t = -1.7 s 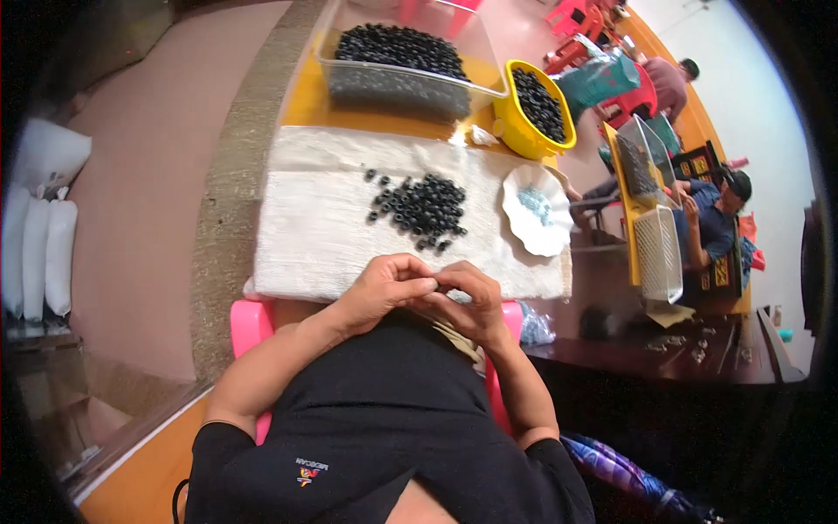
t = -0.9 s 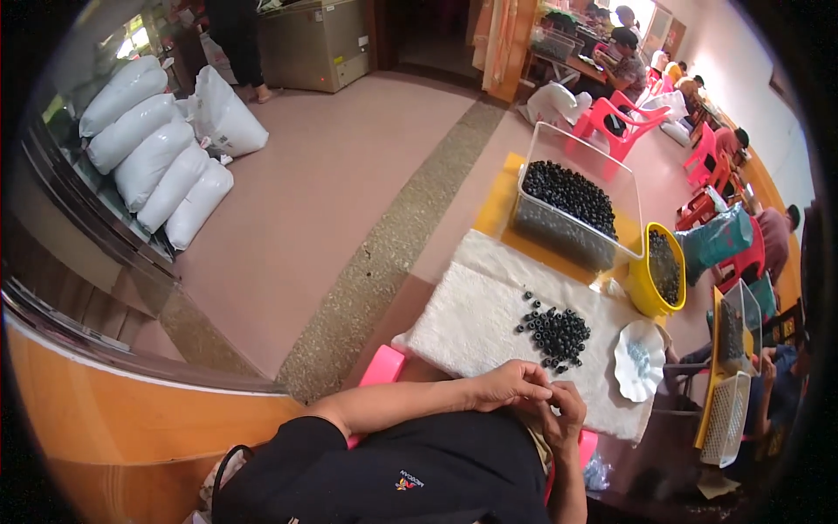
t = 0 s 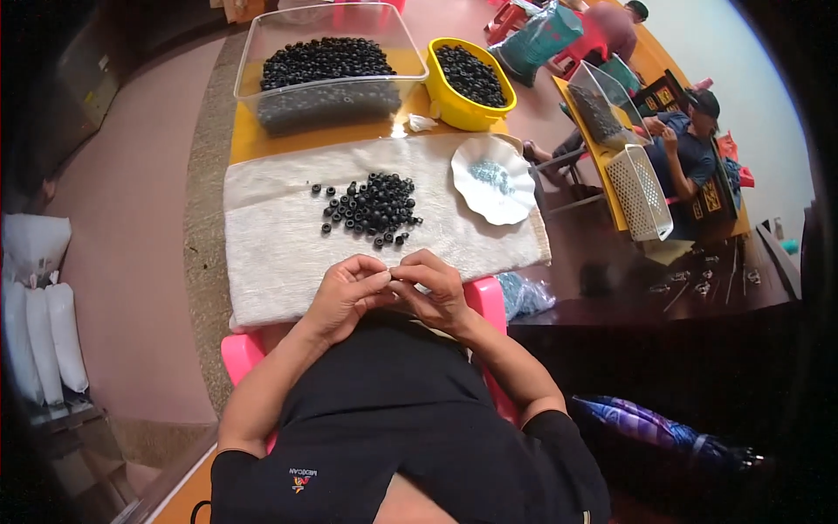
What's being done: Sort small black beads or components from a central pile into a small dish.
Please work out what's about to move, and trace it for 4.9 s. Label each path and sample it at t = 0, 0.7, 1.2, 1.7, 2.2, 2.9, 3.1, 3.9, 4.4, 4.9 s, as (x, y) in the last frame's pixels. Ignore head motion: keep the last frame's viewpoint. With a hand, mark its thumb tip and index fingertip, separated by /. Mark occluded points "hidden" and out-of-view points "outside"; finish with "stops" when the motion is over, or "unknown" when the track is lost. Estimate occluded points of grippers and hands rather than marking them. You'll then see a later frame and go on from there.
tiny black insert: (419, 220) (419, 220) (419, 220) (419, 220) (419, 220) (419, 220) (419, 220) (419, 220) (416, 234) (412, 250)
left hand: (382, 275)/(383, 268) (385, 276)/(384, 273) (384, 276)/(383, 273) (385, 274)/(384, 270) (389, 278)/(392, 274) (389, 278)/(392, 276) (394, 286)/(396, 285) (387, 273)/(387, 274) stops
right hand: (394, 284)/(392, 270) (515, 199)/(505, 195) (507, 203)/(502, 203) (492, 197)/(490, 191) (401, 278)/(400, 275) (400, 286)/(401, 278) (404, 290)/(407, 285) (426, 227)/(425, 216) (429, 228)/(427, 220) (417, 256)/(413, 250)

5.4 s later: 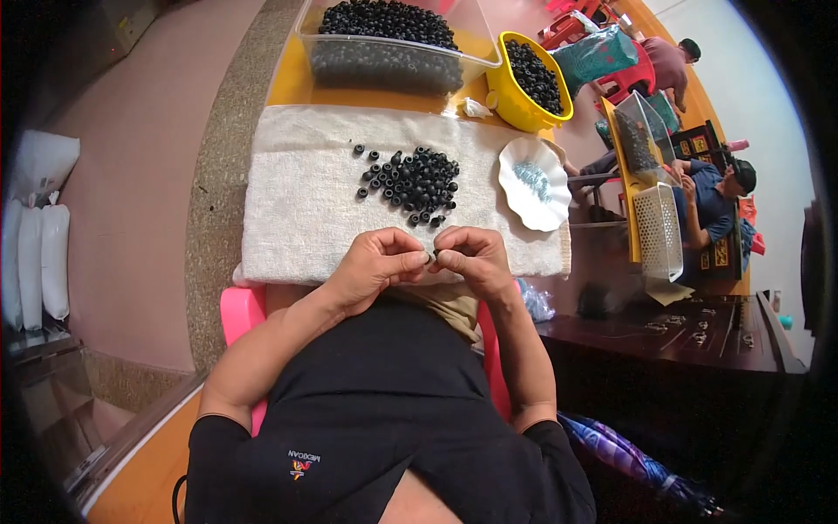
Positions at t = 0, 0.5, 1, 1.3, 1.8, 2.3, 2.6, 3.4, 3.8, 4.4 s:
black ring-shaped bead: (429, 258) (428, 261) (426, 250) (426, 249) (428, 246) (428, 251) (428, 253) (442, 243) (544, 132) hidden
left hand: (420, 255)/(420, 251) (423, 260)/(423, 257) (417, 250)/(418, 248) (416, 248)/(416, 246) (418, 249)/(418, 245) (416, 245)/(417, 243) (418, 247)/(417, 245) (410, 238)/(414, 240) stops
right hand: (441, 255)/(440, 249) (435, 263)/(432, 259) (430, 257)/(429, 240) (430, 255)/(434, 242) (423, 259)/(435, 240) (424, 257)/(446, 234) (424, 260)/(435, 238) (440, 249)/(452, 230) (543, 135)/(547, 123) (539, 171)/(542, 162)

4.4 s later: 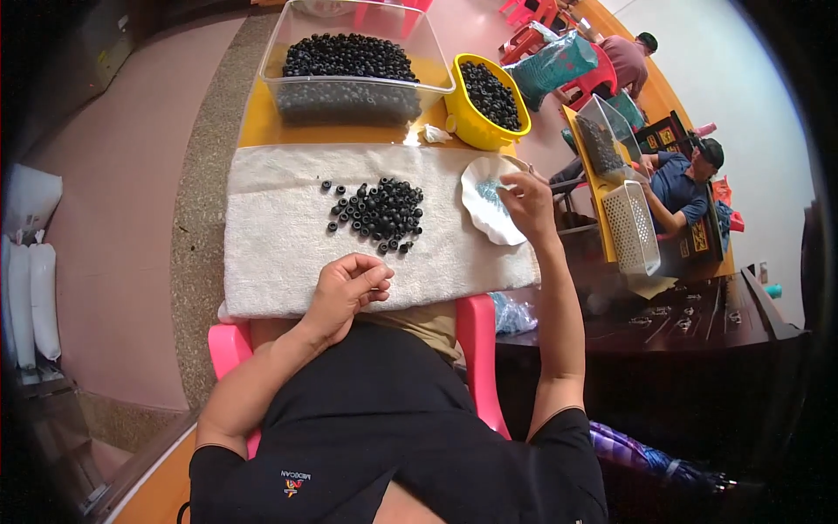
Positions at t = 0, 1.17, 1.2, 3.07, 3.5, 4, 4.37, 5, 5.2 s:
tiny black insert: hidden hidden hidden hidden hidden hidden hidden (395, 272) (420, 247)
right hand: (502, 188)/(504, 179) (498, 215)/(499, 213) (498, 216)/(499, 214) (393, 277)/(392, 268) (397, 277)/(394, 270) (391, 280)/(393, 268) (390, 275)/(388, 261) (399, 276)/(399, 270) (425, 254)/(426, 247)

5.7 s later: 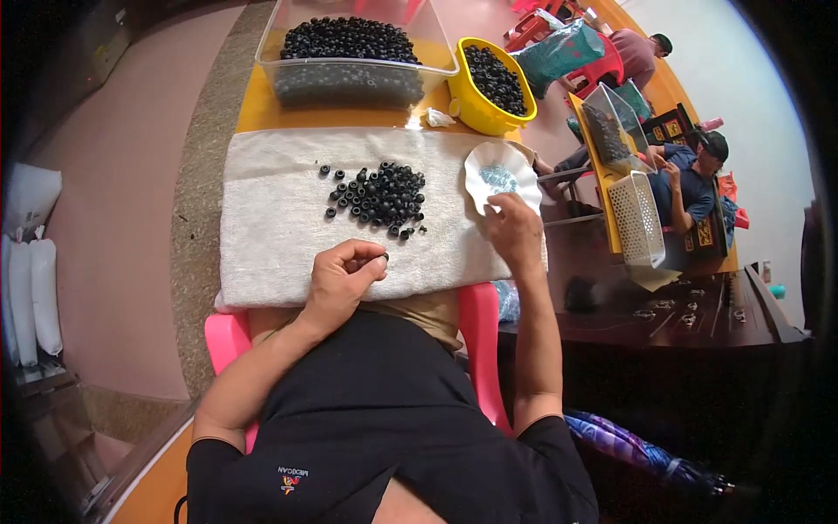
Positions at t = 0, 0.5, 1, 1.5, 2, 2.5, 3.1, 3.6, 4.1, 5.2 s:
tiny black insert: (423, 229) (423, 229) (423, 229) (423, 229) (423, 229) hidden hidden (422, 230) hidden (397, 253)
right hand: (491, 209)/(492, 202) (499, 199)/(497, 196) (415, 256)/(414, 248) (397, 271)/(399, 266) (396, 276)/(398, 262) (411, 241)/(409, 229) (420, 245)/(420, 229) (430, 236)/(429, 224) (434, 237)/(429, 225) (401, 261)/(400, 253)

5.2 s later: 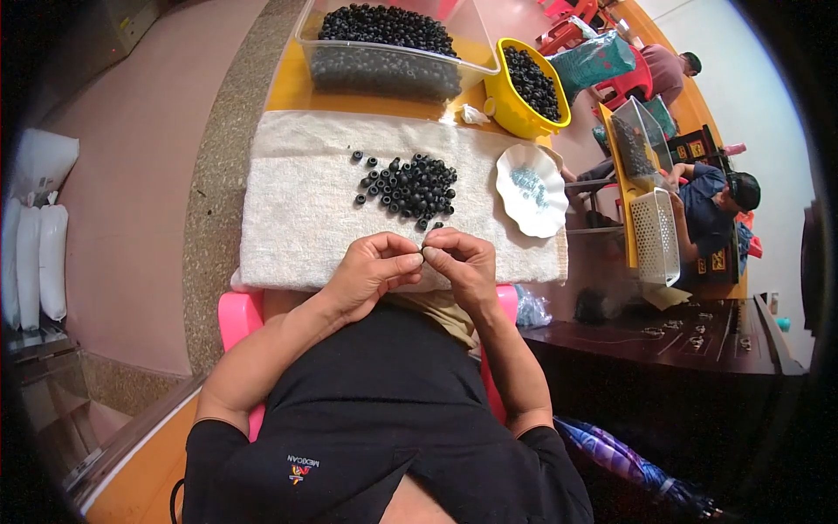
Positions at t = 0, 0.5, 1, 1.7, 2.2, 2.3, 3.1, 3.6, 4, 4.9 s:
black ring-shaped bead: (422, 252) (421, 250) (421, 249) (420, 247) (420, 248) (421, 248) (419, 253) (423, 248) (546, 130) hidden
right hand: (426, 255)/(426, 247) (426, 254)/(427, 247) (424, 255)/(425, 248) (423, 255)/(424, 244) (420, 256)/(427, 246) (419, 256)/(428, 245) (418, 255)/(433, 235) (424, 254)/(434, 232) (543, 135)/(547, 122) (528, 197)/(527, 189)

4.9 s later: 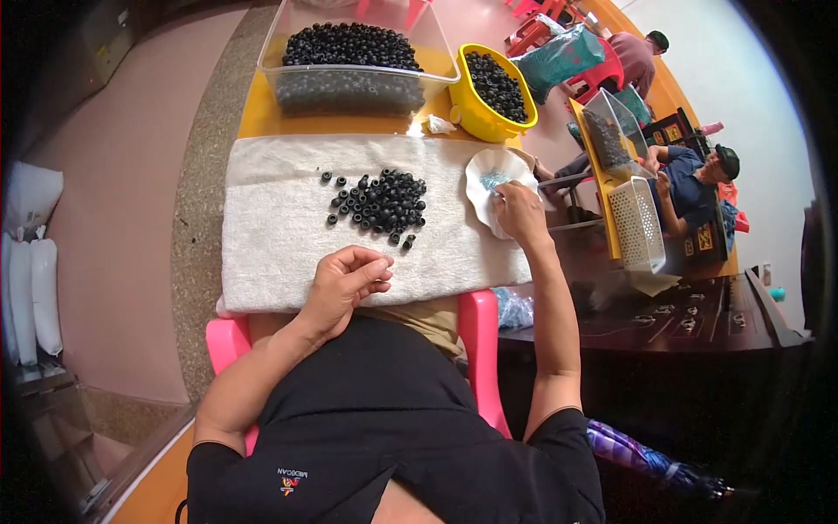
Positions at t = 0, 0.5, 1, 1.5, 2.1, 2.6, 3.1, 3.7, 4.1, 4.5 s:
black ring-shaped bead: hidden hidden (390, 220) (390, 230) (399, 243) (408, 255) (405, 255) (405, 255) (404, 253) (398, 245)
left hand: (380, 263)/(384, 261) (380, 262)/(385, 262) (383, 221)/(386, 219) (386, 234)/(388, 228) (394, 255)/(400, 254) (400, 254)/(402, 253) (401, 254)/(403, 252) (399, 254)/(401, 251) (399, 253)/(401, 251) (396, 248)/(397, 245)
right hand: (501, 200)/(499, 192) (500, 203)/(498, 197) (506, 198)/(507, 193) (501, 198)/(502, 195) (398, 271)/(405, 258) (404, 269)/(411, 256) (409, 266)/(414, 256) (411, 267)/(414, 257) (409, 270)/(412, 261) (444, 247)/(448, 241)

